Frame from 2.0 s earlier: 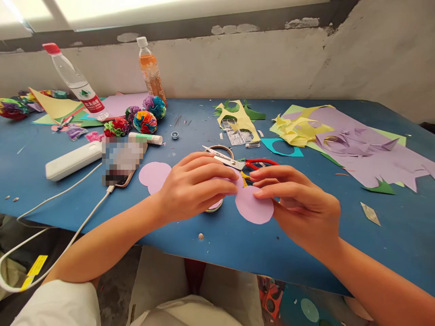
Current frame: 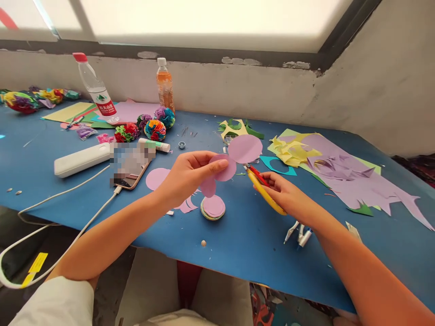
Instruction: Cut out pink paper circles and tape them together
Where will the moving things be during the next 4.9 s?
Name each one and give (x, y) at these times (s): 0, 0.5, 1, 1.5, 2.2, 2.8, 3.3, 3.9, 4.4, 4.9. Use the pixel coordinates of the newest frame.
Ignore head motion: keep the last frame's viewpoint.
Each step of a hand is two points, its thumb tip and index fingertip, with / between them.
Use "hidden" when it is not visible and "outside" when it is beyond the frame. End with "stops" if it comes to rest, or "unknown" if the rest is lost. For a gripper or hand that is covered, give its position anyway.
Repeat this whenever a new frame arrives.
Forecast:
scissors with red and yellow handles: (258, 179) (263, 163) (254, 182) (254, 182) (268, 186) (247, 197) (250, 195) (252, 198) stops
taped pink paper circle piece: (226, 166) (208, 146) (199, 141) (213, 156) (195, 136) (198, 133) (213, 155) (222, 161) (222, 162) (208, 163)
left hand: (230, 161)/(229, 168) (213, 137)/(209, 149) (203, 131)/(200, 145) (220, 147)/(216, 159) (204, 133)/(196, 139) (199, 131)/(193, 135) (223, 155)/(206, 145) (231, 164)/(214, 150) stops
right hand: (250, 183)/(253, 179) (287, 183)/(254, 174) (266, 221)/(242, 182) (267, 219)/(241, 183) (286, 202)/(247, 189) (270, 229)/(233, 206) (273, 244)/(236, 204) (262, 245)/(233, 201) (248, 223)/(233, 204) (241, 214)/(234, 206)

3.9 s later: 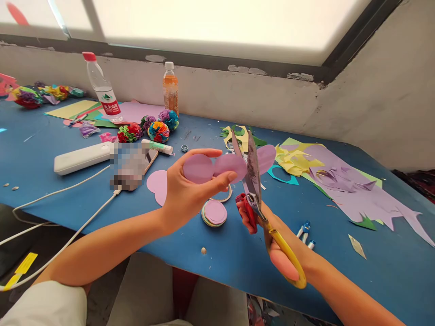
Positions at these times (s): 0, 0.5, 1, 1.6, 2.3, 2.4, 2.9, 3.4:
scissors with red and yellow handles: (257, 206) (256, 209) (255, 207) (261, 210) (271, 190) (273, 194) (287, 216) (272, 188)
taped pink paper circle piece: (228, 167) (228, 167) (214, 168) (221, 177) (217, 165) (217, 171) (208, 194) (208, 194)
small pink paper circle: hidden hidden hidden (245, 154) (245, 154) (245, 154) (232, 165) (231, 170)
left hand: (239, 171)/(221, 156) (238, 172)/(219, 159) (237, 171)/(219, 158) (244, 182)/(227, 169) (226, 159)/(221, 163) (227, 166)/(221, 164) (232, 163)/(227, 164) (233, 163)/(228, 154)
right hand: (267, 256)/(236, 208) (251, 232)/(235, 211) (244, 222)/(236, 213) (292, 261)/(240, 213) (364, 204)/(253, 223) (368, 221)/(253, 231) (378, 230)/(264, 262) (315, 225)/(247, 207)

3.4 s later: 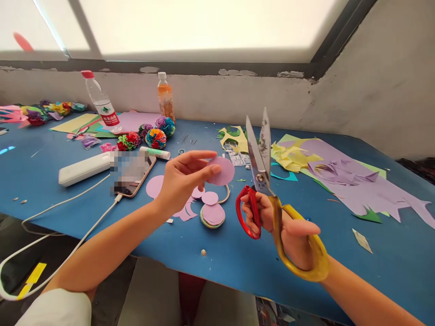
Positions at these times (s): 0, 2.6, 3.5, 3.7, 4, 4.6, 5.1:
scissors with red and yellow handles: (264, 186) (258, 192) (235, 193) (235, 193) stops
small pink paper circle: (220, 171) (206, 160) hidden hidden hidden hidden hidden
left hand: (221, 165)/(217, 156) (209, 165)/(200, 165) (205, 177)/(208, 180) (206, 178)/(205, 183) (202, 177)/(203, 184) (205, 179)/(208, 183) (199, 177)/(202, 184)
right hand: (304, 219)/(242, 206) (240, 208)/(245, 192) (235, 211)/(249, 183) (234, 213)/(249, 185) stops

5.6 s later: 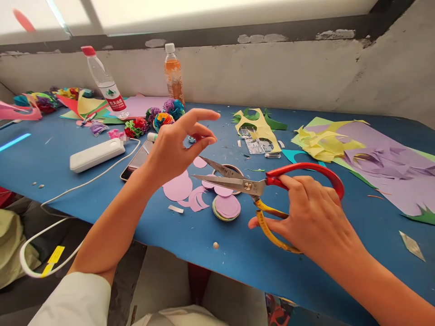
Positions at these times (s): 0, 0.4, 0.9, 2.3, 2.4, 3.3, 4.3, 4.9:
scissors with red and yellow handles: (256, 187) (266, 173) (284, 168) (272, 185) (271, 187) hidden (272, 197) (274, 195)
taped pink paper circle piece: (217, 186) (217, 186) (220, 180) (220, 122) (223, 123) (252, 154) (256, 162) (233, 165)
left hand: (212, 139)/(215, 128) (200, 125)/(191, 137) (208, 177)/(216, 180) (213, 130)/(212, 122) (217, 130)/(212, 122) (245, 158)/(231, 146) (252, 167)/(239, 152) (246, 163)/(235, 150)
right hand: (254, 205)/(273, 175) (253, 200)/(271, 172) (270, 184)/(273, 172) (264, 200)/(259, 191) (261, 200)/(257, 193) unknown

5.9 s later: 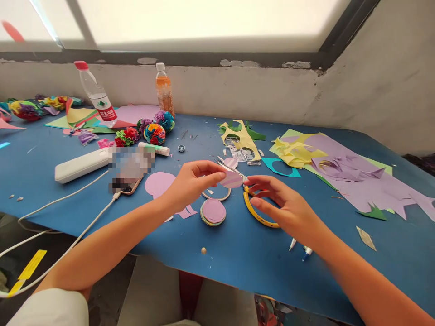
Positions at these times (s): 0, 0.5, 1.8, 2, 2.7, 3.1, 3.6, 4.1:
taped pink paper circle piece: (231, 179) (250, 209) (238, 203) (236, 203) (238, 204) (238, 207) (235, 205) (237, 209)
left hand: (229, 174)/(227, 174) (242, 208)/(246, 207) (200, 171)/(204, 171) (215, 179)/(224, 176) (238, 204)/(239, 203) (237, 204)/(235, 205) (237, 206)/(235, 207) (238, 207)/(239, 210)
right hand: (247, 193)/(245, 181) (249, 207)/(240, 206) (242, 201)/(235, 199) (239, 201)/(240, 201) (243, 201)/(234, 200) (242, 206)/(235, 206) (244, 211)/(230, 208) (243, 211)/(233, 210)

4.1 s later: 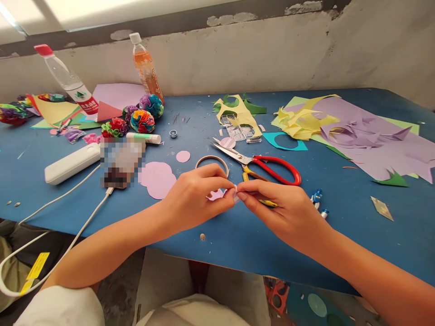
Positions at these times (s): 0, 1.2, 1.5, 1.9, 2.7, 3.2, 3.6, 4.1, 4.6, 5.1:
left hand: (234, 190)/(235, 193) (186, 149)/(182, 159) (211, 168)/(219, 169) (232, 189)/(226, 194) (231, 193)/(230, 201) (231, 193)/(232, 200) stops
right hand: (240, 193)/(230, 193) (239, 176)/(238, 175) (235, 185)/(237, 178) (237, 194)/(242, 188) (240, 198)/(243, 198) (241, 198)/(244, 199) (242, 200)/(244, 205) stops

